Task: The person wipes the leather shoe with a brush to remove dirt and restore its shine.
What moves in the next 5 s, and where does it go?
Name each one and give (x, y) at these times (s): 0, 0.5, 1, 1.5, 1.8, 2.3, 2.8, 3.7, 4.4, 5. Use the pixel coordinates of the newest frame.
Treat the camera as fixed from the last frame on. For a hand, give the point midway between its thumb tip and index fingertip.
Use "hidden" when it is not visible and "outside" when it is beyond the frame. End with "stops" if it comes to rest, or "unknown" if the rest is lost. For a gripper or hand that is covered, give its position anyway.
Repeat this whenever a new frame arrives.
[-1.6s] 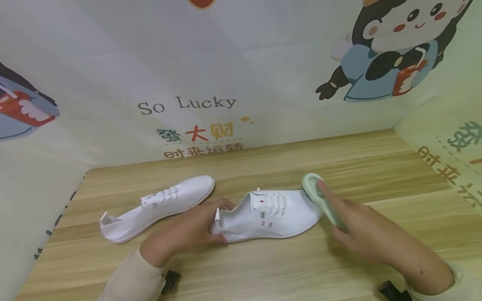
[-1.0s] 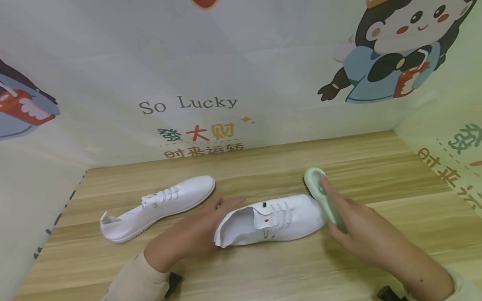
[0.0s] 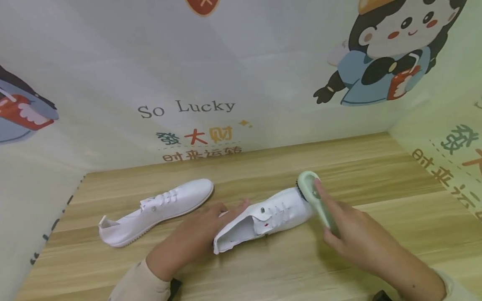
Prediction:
white leather shoe with red marks: (267, 218) (271, 217) (268, 219) (269, 222) (270, 222) (268, 227) (277, 220) (280, 217) (269, 242) (269, 230)
light green shoe brush: (318, 201) (321, 199) (320, 200) (316, 204) (315, 206) (294, 213) (257, 231) (267, 226) (274, 226) (300, 219)
left hand: (231, 213) (229, 206) (236, 218) (232, 228) (237, 226) (232, 232) stops
right hand: (308, 199) (312, 198) (310, 200) (307, 202) (307, 204) (289, 216) (259, 238) (265, 233) (273, 235) (294, 226)

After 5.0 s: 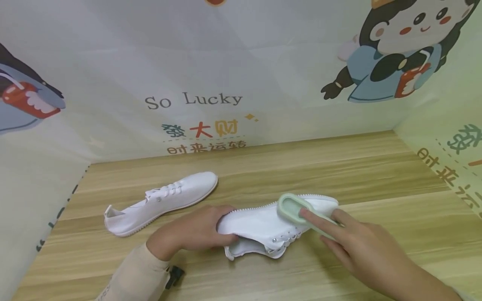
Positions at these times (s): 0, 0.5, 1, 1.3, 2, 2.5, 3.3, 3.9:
white leather shoe with red marks: (273, 224) (273, 223) (281, 210) (275, 216) (274, 231) (273, 227) (275, 231) (273, 221)
light green shoe brush: (304, 213) (302, 212) (271, 219) (252, 225) (275, 215) (278, 214) (277, 216) (304, 207)
right hand: (298, 220) (297, 221) (268, 226) (252, 230) (272, 219) (275, 216) (276, 219) (300, 207)

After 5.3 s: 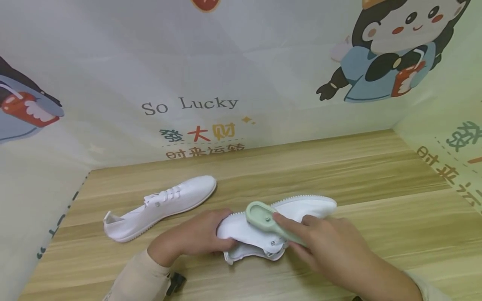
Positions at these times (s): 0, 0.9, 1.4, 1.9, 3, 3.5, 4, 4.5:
white leather shoe with red marks: (271, 237) (274, 224) (273, 236) (278, 217) (273, 229) (274, 226) (273, 223) (273, 230)
light green shoe brush: (271, 222) (303, 212) (282, 222) (255, 228) (293, 217) (310, 212) (319, 203) (283, 216)
right hand: (273, 225) (300, 217) (280, 227) (256, 232) (294, 221) (305, 213) (313, 206) (280, 216)

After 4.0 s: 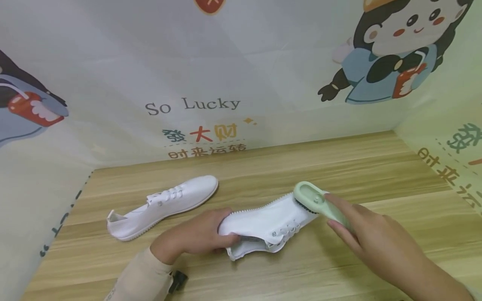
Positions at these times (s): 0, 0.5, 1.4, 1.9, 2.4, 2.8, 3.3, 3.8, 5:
white leather shoe with red marks: (274, 222) (274, 230) (270, 237) (272, 226) (271, 223) (273, 213) (270, 207) (277, 176) (275, 179)
light green shoe brush: (320, 203) (284, 216) (272, 219) (300, 210) (290, 206) (292, 204) (294, 204) (295, 207) (296, 208)
left hand: (234, 226) (234, 228) (236, 226) (235, 226) (235, 220) (233, 208) (231, 195) (240, 176) (213, 172)
right hand: (314, 206) (281, 216) (270, 221) (297, 212) (287, 208) (288, 205) (291, 205) stops

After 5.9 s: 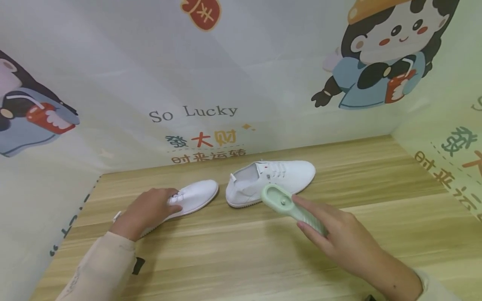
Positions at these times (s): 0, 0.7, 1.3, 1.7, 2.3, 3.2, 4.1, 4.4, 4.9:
white leather shoe: (172, 206) (176, 227) (227, 235) (258, 234) (287, 231) (277, 232) (268, 230) (271, 235) (275, 242)
light green shoe brush: (291, 208) (294, 206) (300, 198) (306, 193) (314, 184) (313, 185) (310, 187) (309, 188) (313, 186)
left hand: (180, 197) (186, 221) (226, 230) (251, 232) (272, 230) (234, 226) (232, 228) (228, 226) (228, 234)
right hand: (287, 207) (289, 204) (295, 197) (300, 192) (308, 185) (308, 186) (306, 190) (305, 191) (308, 189)

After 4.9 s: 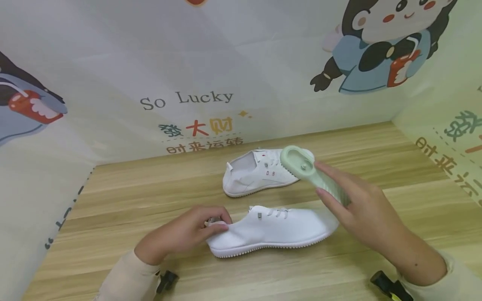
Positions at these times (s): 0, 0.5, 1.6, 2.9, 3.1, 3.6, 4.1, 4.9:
white leather shoe: (271, 230) (273, 232) (269, 218) (271, 210) (270, 210) (271, 210) (271, 211) (276, 211)
light green shoe brush: (312, 173) (310, 175) (308, 175) (256, 225) (242, 228) (254, 222) (253, 222) (262, 221)
left hand: (225, 223) (226, 217) (222, 210) (225, 221) (225, 224) (224, 225) stops
right hand: (306, 176) (306, 178) (303, 179) (253, 224) (241, 228) (252, 222) (261, 221) (262, 219)

